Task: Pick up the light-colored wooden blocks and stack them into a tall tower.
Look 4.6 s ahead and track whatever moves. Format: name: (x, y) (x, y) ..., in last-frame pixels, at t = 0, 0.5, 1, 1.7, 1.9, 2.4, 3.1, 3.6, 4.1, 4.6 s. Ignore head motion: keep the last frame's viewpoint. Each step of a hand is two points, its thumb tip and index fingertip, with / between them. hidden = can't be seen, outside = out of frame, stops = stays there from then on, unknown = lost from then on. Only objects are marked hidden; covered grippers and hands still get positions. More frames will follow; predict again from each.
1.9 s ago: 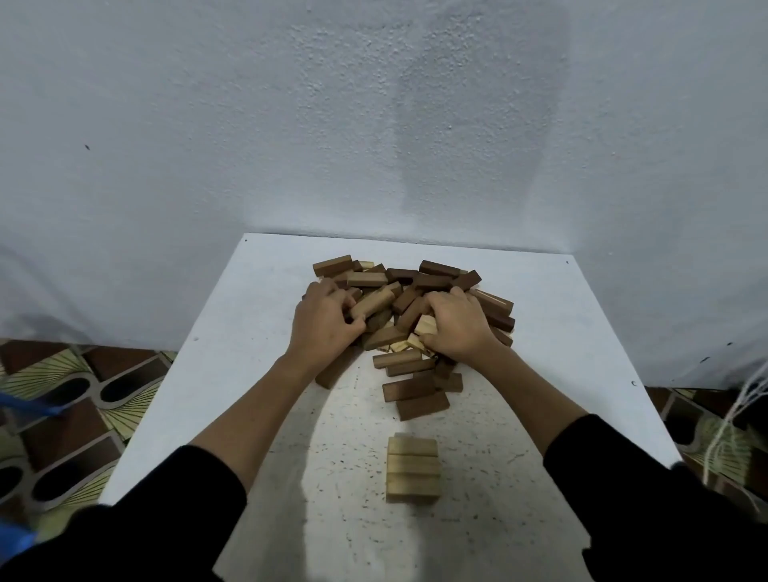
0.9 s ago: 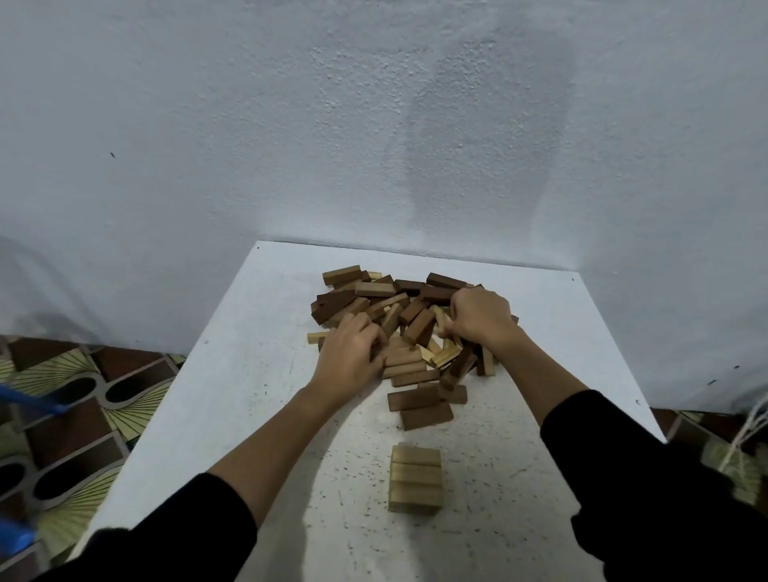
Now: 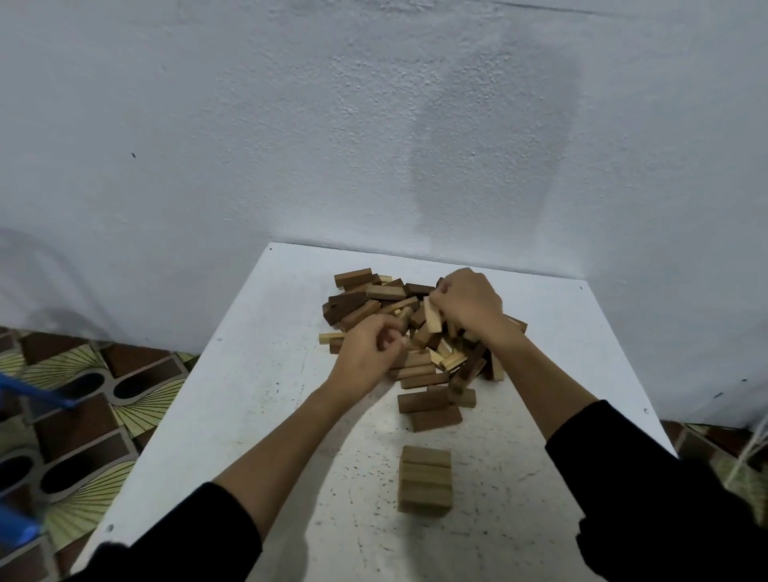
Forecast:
set of three light wooden blocks: (432, 316) (341, 353) (296, 406) (298, 411) (302, 410) (299, 420) (291, 433) (290, 435) (286, 413) (409, 431)
left hand: (403, 337)/(404, 326) (325, 355)/(328, 353) (277, 402)/(274, 401) (279, 415)/(272, 384) (305, 441)/(289, 380) (298, 440)/(290, 379) (288, 456)/(282, 387) (287, 459)/(281, 387) (280, 442)/(270, 360) (411, 459)/(405, 360)
right hand: (437, 293)/(438, 303) (346, 352)/(338, 332) (305, 395)/(295, 384) (335, 422)/(315, 372) (326, 414)/(307, 371) (313, 448)/(309, 390) (304, 448)/(308, 392) (296, 452)/(304, 389) (293, 433)/(299, 354) (406, 459)/(424, 363)

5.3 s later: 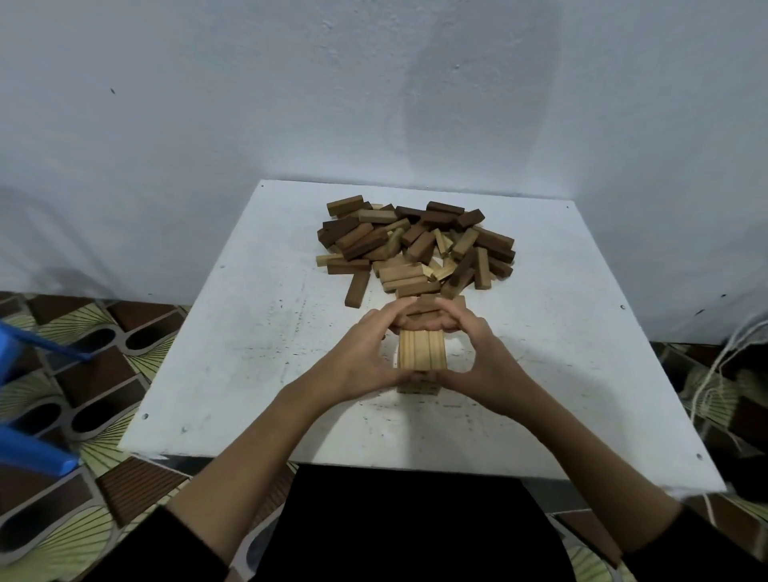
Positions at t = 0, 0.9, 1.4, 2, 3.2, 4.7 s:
left hand: (420, 373)/(415, 294) (427, 381)/(416, 295) (427, 378)/(416, 297) (428, 379)/(416, 298) (426, 395)/(397, 316) (418, 377)/(408, 295)
right hand: (419, 370)/(431, 294) (415, 374)/(431, 294) (416, 373)/(430, 294) (418, 375)/(429, 298) (407, 389)/(442, 322) (417, 378)/(439, 299)

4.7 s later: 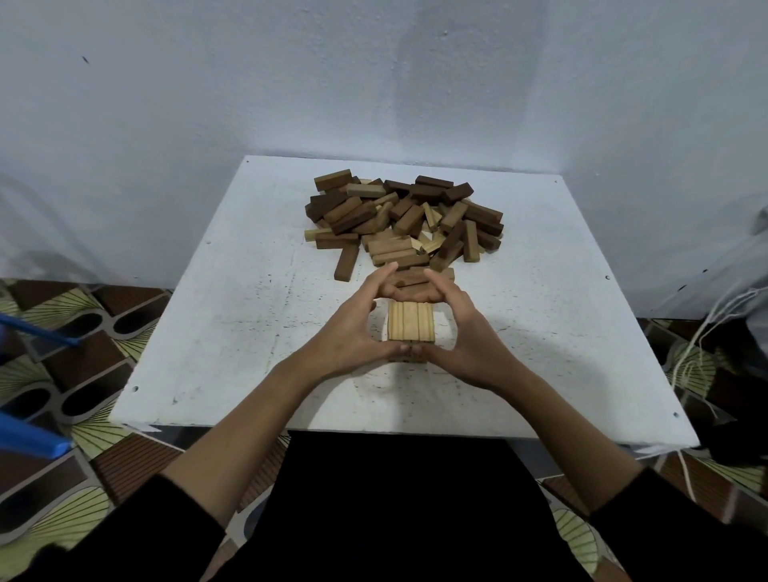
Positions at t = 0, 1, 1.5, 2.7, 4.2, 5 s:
set of three light wooden blocks: hidden hidden hidden (417, 237) (282, 316) (288, 310)
left hand: (407, 345)/(396, 264) (334, 252)/(341, 242) (309, 228)/(319, 229) (315, 230)/(313, 233) (266, 306)/(252, 287) (291, 326)/(268, 270)
right hand: (406, 346)/(427, 269) (435, 241)/(423, 232) (431, 235)/(418, 240) (422, 241)/(422, 231) (305, 296)/(302, 287) (325, 306)/(312, 294)

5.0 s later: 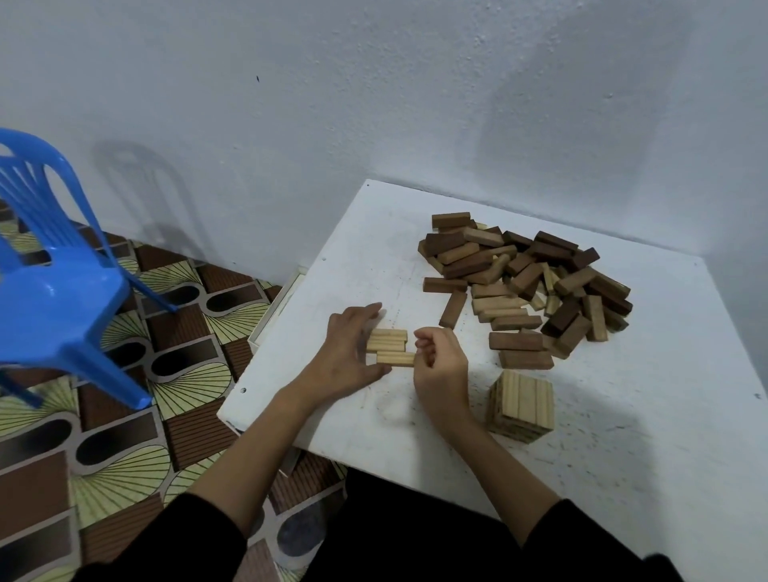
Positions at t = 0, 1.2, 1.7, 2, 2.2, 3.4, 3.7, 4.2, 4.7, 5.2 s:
set of three light wooden blocks: (390, 346) (389, 347) (388, 347) (389, 347) (389, 347) (389, 347) (389, 347) (385, 339) (510, 352) (531, 390)
left hand: (391, 363)/(380, 301) (386, 363)/(376, 304) (386, 363)/(375, 304) (387, 363)/(376, 304) (385, 365)/(375, 304) (387, 365)/(375, 303) (388, 367)/(375, 304) (388, 360)/(369, 294) (502, 377)/(503, 288) (524, 414)/(526, 327)
right hand: (427, 350)/(416, 335) (419, 353)/(413, 334) (419, 354)/(412, 333) (417, 355)/(411, 333) (419, 352)/(412, 332) (424, 354)/(415, 331) (423, 355)/(414, 331) (393, 351)/(400, 312) (520, 381)/(520, 310) (529, 416)/(541, 347)

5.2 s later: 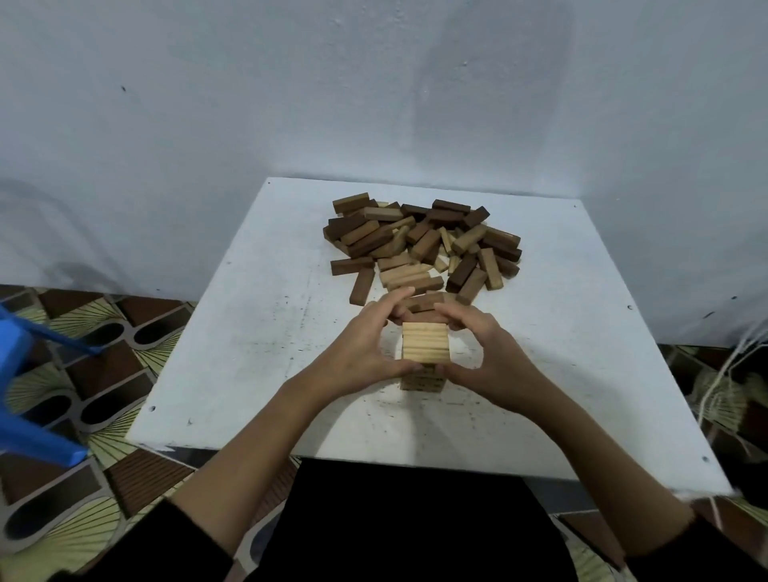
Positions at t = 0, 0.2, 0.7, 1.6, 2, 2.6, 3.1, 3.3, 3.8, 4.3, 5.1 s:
left hand: (424, 365)/(414, 286) (424, 368)/(415, 287) (428, 373)/(420, 289) (439, 379)/(403, 290) (431, 368)/(398, 308) (427, 359)/(403, 307) (424, 361)/(402, 308) (424, 363)/(399, 310) (418, 365)/(401, 314) (420, 366)/(402, 312) (405, 355)/(388, 309)
right hand: (429, 366)/(430, 302) (432, 366)/(433, 302) (427, 372)/(431, 304) (417, 376)/(446, 297) (432, 361)/(455, 315) (432, 361)/(450, 316) (435, 360)/(450, 315) (433, 363)/(454, 318) (434, 365)/(449, 319) (434, 364)/(451, 318) (457, 356)/(459, 317)

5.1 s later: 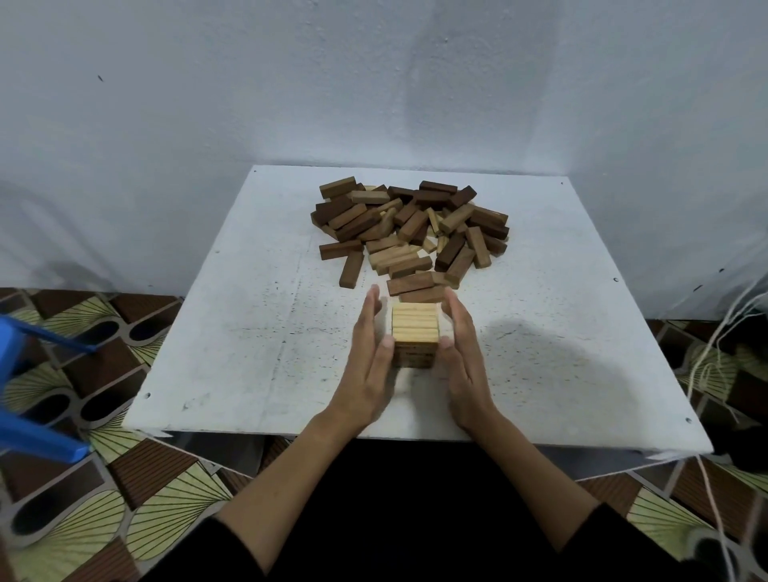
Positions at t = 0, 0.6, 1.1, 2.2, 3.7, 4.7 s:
set of three light wooden blocks: hidden hidden (443, 221) (429, 191) (288, 313) (276, 321)
left hand: (394, 331)/(376, 288) (405, 244)/(406, 243) (418, 238)/(406, 238) (405, 195)/(401, 195) (251, 288)/(252, 306) (281, 337)/(268, 284)
right hand: (444, 329)/(446, 292) (440, 232)/(432, 210) (446, 219)/(449, 212) (435, 192)/(432, 206) (312, 297)/(305, 282) (282, 336)/(278, 287)

